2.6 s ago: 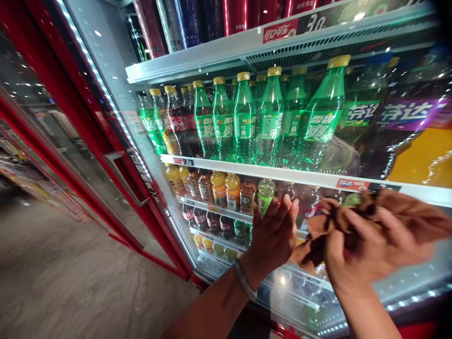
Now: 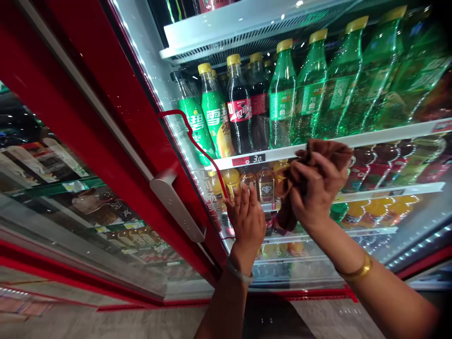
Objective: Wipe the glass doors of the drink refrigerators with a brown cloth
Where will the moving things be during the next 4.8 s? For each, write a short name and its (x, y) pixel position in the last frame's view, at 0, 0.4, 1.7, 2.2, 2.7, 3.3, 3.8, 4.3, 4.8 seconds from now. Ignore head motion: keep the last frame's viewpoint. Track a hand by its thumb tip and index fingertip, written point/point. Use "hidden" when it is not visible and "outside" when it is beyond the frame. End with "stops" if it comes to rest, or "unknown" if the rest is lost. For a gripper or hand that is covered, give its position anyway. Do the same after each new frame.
brown cloth: (311, 174) (288, 190) (261, 225) (279, 226) (284, 224) (329, 212) (357, 214) (383, 206) (403, 210)
left hand: (255, 207)/(252, 188) (242, 212)/(237, 195) (246, 235)/(242, 220) (260, 231)/(254, 214) (268, 232)/(262, 215) (293, 224)/(288, 211) (324, 220)/(326, 205) (349, 215)/(355, 198) (365, 206)/(362, 188)
right hand: (290, 187)/(292, 173) (276, 196)/(273, 187) (263, 233)/(248, 233) (275, 232)/(264, 230) (284, 230)/(271, 230) (324, 221)/(315, 217) (349, 220)/(344, 216) (365, 214)/(382, 206) (393, 216)/(397, 211)

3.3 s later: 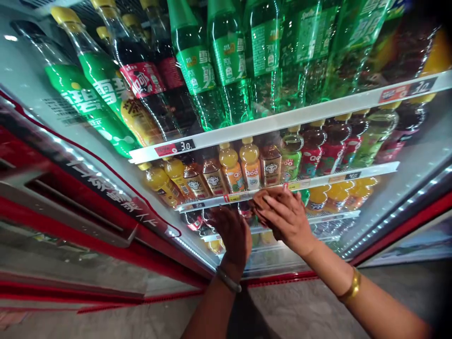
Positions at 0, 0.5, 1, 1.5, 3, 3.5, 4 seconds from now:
brown cloth: (270, 204) (298, 205) (322, 195) (344, 197) (351, 193) (352, 187) (356, 192)
left hand: (241, 220)/(230, 207) (273, 213)/(271, 196) (294, 207)/(292, 188) (311, 195)/(306, 175) (316, 201)/(323, 179) (311, 199)/(317, 181) (311, 201)/(313, 182)
right hand: (267, 214)/(254, 212) (292, 212)/(280, 209) (308, 204)/(316, 195) (337, 205)/(335, 199) (333, 203)/(343, 199) (340, 194)/(358, 181) (344, 199)/(340, 192)

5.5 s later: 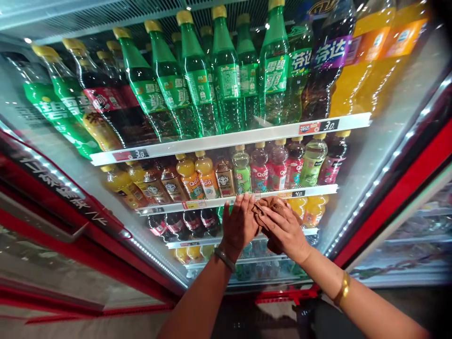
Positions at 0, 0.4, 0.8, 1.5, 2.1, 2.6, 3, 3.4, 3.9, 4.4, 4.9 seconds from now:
brown cloth: (274, 217) (277, 210) (276, 214) (273, 212) (276, 208) (271, 212) (275, 214) (273, 212) (290, 220) (307, 228) (312, 228)
left hand: (254, 213)/(254, 197) (252, 214)/(253, 197) (253, 213)/(254, 196) (251, 214)/(248, 201) (255, 216)/(256, 200) (254, 217)/(260, 202) (252, 220)/(258, 204) (252, 218)/(257, 202) (271, 212)/(267, 199) (286, 216)/(291, 201) (291, 217)/(292, 201)
right hand: (273, 222)/(261, 216) (275, 215)/(263, 210) (274, 222)/(262, 217) (277, 218)/(261, 214) (274, 215)/(265, 205) (268, 217)/(261, 205) (263, 218)/(261, 209) (270, 216)/(260, 209) unknown

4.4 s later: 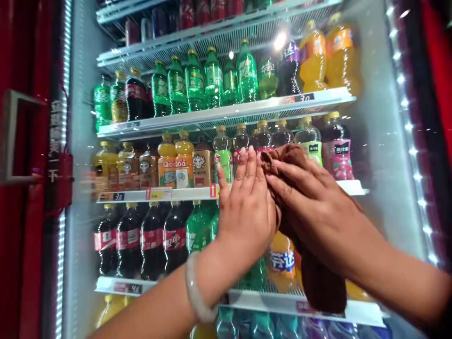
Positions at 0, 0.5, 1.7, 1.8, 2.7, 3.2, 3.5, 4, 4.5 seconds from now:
brown cloth: (304, 207) (322, 221) (381, 232) (384, 251) (413, 257) (399, 268) (403, 288) (397, 275) (412, 309)
left hand: (267, 192)/(267, 158) (278, 200)/(273, 166) (322, 223)/(315, 185) (324, 223)/(318, 184) (344, 225)/(341, 185) (355, 235)/(346, 194) (356, 250)/(348, 206) (333, 258)/(331, 215) (318, 259)/(313, 219)
right hand: (284, 201)/(268, 177) (300, 203)/(284, 179) (356, 224)/(343, 197) (355, 229)/(345, 201) (379, 233)/(375, 206) (375, 247)/(363, 222) (382, 266)/(371, 239) (365, 276)/(353, 249) (362, 278)/(355, 255)

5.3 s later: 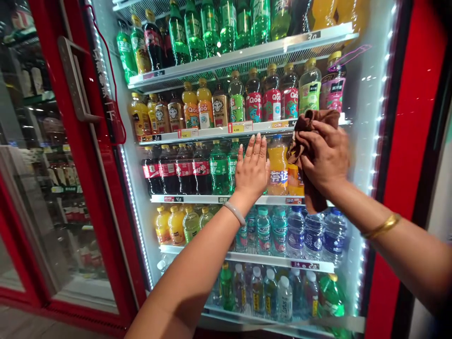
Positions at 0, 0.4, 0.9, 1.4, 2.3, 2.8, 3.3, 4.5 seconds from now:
brown cloth: (312, 151) (277, 161) (263, 161) (234, 162) (236, 163) (231, 167) (210, 166) (201, 164)
left hand: (266, 162)/(266, 139) (271, 159)/(269, 133) (269, 164)/(269, 141) (246, 167)/(251, 150) (244, 161)/(243, 142) (236, 162)/(241, 145) (219, 165)/(219, 151) (210, 167)/(210, 150)
right hand: (292, 152)/(288, 140) (268, 157)/(261, 138) (278, 140)/(264, 121) (256, 151)/(248, 130) (251, 156)/(244, 135) (241, 153)/(235, 129) (223, 155)/(215, 131) (211, 160)/(206, 135)

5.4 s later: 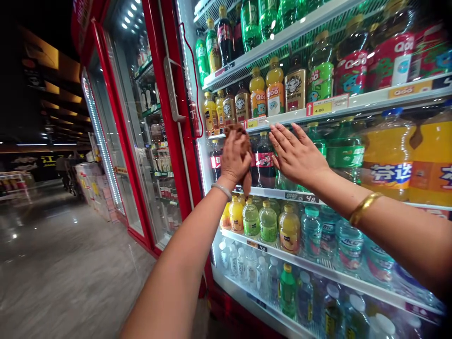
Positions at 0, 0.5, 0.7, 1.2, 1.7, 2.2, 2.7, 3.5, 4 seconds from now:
brown cloth: (239, 151) (223, 156) (223, 155) (240, 161) (222, 169) (218, 187) (251, 193) (292, 208) (301, 202)
left hand: (247, 155)/(246, 139) (227, 152)/(220, 138) (229, 159)/(227, 143) (243, 166)/(242, 151) (226, 170)/(221, 157) (223, 180)/(216, 167) (255, 191)/(246, 174) (291, 208)/(286, 183) (306, 197)/(295, 176)
right hand: (272, 159)/(269, 131) (272, 159)/(269, 132) (272, 158)/(268, 132) (251, 159)/(245, 138) (241, 169)/(230, 152) (244, 174)/(233, 159) (278, 194)/(262, 179) (311, 205)/(295, 187) (332, 211)/(326, 192)

